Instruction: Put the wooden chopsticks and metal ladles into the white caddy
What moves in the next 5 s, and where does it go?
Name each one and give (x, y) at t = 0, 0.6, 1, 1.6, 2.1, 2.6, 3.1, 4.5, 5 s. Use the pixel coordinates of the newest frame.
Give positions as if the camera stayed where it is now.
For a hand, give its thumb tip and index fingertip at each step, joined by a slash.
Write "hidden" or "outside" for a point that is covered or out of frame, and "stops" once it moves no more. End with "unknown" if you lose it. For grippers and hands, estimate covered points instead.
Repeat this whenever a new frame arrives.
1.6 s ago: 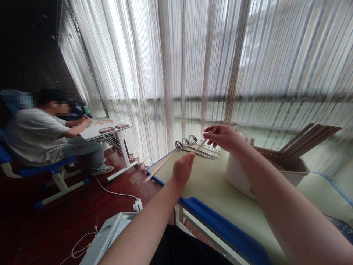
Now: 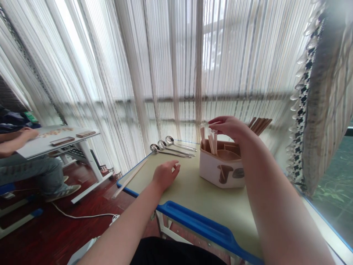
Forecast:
wrapped wooden chopsticks: (130, 179) (130, 179) (130, 179) (135, 178) (148, 173) (160, 161) (172, 151) (197, 122) (236, 110)
left hand: (178, 165)/(179, 162) (174, 164)/(173, 161) (165, 167)/(161, 166) (151, 168)/(149, 163) (158, 164)/(160, 162) (166, 160)/(169, 155) (167, 158)/(164, 152) (196, 143)/(198, 149) (201, 152)/(199, 144)
right hand: (208, 127)/(208, 125) (202, 112)/(202, 105) (173, 150)/(172, 146) (174, 149)/(172, 147) (178, 151)/(177, 149) (177, 143)/(177, 144) (181, 138)/(180, 138) (197, 123)/(197, 123) (238, 104)/(238, 107)

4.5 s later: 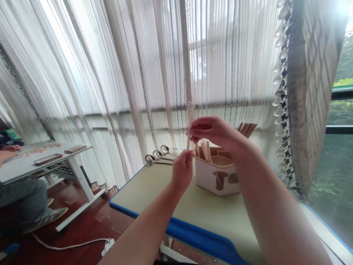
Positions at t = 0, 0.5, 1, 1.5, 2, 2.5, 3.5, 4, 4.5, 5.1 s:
wrapped wooden chopsticks: (208, 152) (208, 152) (208, 152) (208, 152) (208, 152) (208, 152) (208, 152) (208, 152) (223, 150) (207, 152)
wrapped wooden chopsticks: (190, 131) (224, 118) (203, 140) (199, 147) (196, 147) (199, 147) stops
left hand: (190, 152)/(193, 157) (196, 160)/(194, 152) (197, 160)/(192, 150) (198, 160)/(193, 152) (196, 157)/(195, 152) (194, 157)/(195, 151) (197, 160)/(194, 153) stops
right hand: (189, 133)/(189, 132) (226, 112)/(226, 114) (204, 134)/(203, 135) (206, 131)/(203, 131) (197, 141)/(191, 138) (201, 140)/(198, 141) (201, 132)/(198, 130) (222, 121)/(227, 127) (224, 141)/(224, 137) (206, 147)/(204, 145)

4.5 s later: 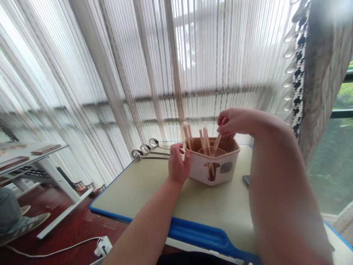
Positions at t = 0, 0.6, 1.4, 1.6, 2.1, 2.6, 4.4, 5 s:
wrapped wooden chopsticks: (218, 141) (200, 143) (201, 145) (201, 145) (207, 139) (204, 147) (203, 143) (203, 143)
left hand: (187, 152)/(184, 146) (189, 151)/(186, 145) (190, 152)/(186, 146) (190, 152)/(186, 146) (189, 152)/(187, 147) (190, 152)/(187, 147) (186, 154)/(182, 148) (327, 215)/(319, 193)
right hand: (218, 131)/(217, 127) (199, 138)/(196, 136) (201, 135)/(202, 139) (200, 135)/(200, 138) (203, 121)/(198, 120) (202, 137)/(201, 137) (237, 169)/(228, 148) outside

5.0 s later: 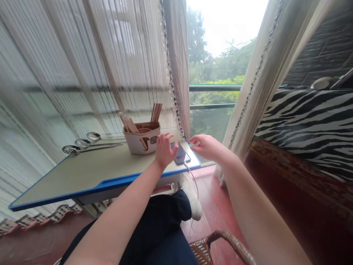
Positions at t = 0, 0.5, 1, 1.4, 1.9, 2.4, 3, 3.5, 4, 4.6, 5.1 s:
slotted metal ladle: (88, 149) (88, 149) (88, 149) (88, 149) (88, 149) (92, 150) (94, 153) (92, 157) (113, 121) (148, 101) (153, 105)
left hand: (176, 145)/(174, 138) (169, 146)/(167, 146) (165, 147)/(165, 146) (102, 151)/(103, 151) (91, 144)/(91, 147) (92, 151)/(95, 149) (92, 152)/(93, 154) (90, 154)/(92, 161) (113, 122)/(118, 121) (149, 101)/(151, 100) (154, 106)/(156, 106)
right hand: (192, 146)/(190, 144) (180, 151)/(183, 145) (183, 148)/(183, 145) (125, 147)/(122, 144) (106, 147)/(102, 141) (110, 149)/(108, 147) (105, 153)/(111, 152) (104, 161)/(109, 160) (120, 141)/(127, 142) (152, 123)/(154, 125) (159, 127)/(159, 122)

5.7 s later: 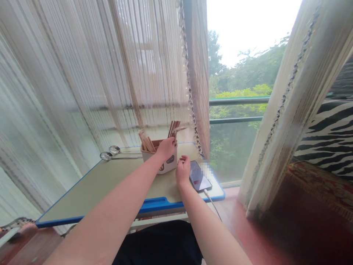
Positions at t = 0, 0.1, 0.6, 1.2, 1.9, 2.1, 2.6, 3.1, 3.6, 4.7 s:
slotted metal ladle: (175, 139) (176, 140) (177, 142) (177, 144) (183, 139) stops
slotted metal ladle: (121, 158) (121, 158) (121, 158) (121, 158) (121, 158) (121, 158) (121, 158) (121, 158) (115, 161) (106, 157)
left hand: (174, 141)/(176, 144) (173, 142)/(175, 145) (177, 144)/(176, 148) (177, 144)/(177, 146) (159, 144)/(158, 140) (132, 147)/(130, 145) (101, 163)/(101, 162) (104, 164)/(102, 163) (103, 166)/(100, 163) (100, 156)/(103, 157)
right hand: (181, 161)/(181, 156) (181, 162)/(181, 157) (179, 163)/(178, 158) (179, 162)/(179, 158) (175, 165)/(175, 161) (161, 170)/(159, 168) (116, 162)/(116, 160) (125, 163)/(128, 157) (130, 162)/(127, 159) (115, 160)/(120, 162)

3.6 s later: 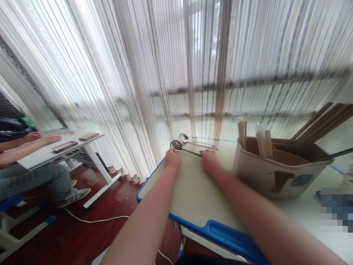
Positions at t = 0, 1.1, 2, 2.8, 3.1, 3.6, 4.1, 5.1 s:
slotted metal ladle: (189, 151) (183, 146) (218, 153) (347, 111) outside (342, 113) (328, 117) (325, 132)
left hand: (178, 153)/(175, 150) (181, 144)/(181, 145) (234, 162)/(230, 155) outside outside outside outside outside
right hand: (206, 157)/(200, 152) (194, 152)/(196, 155) (236, 188)/(226, 180) outside outside/(352, 125) outside/(342, 125) (347, 174)/(336, 162) (330, 172)/(324, 163)

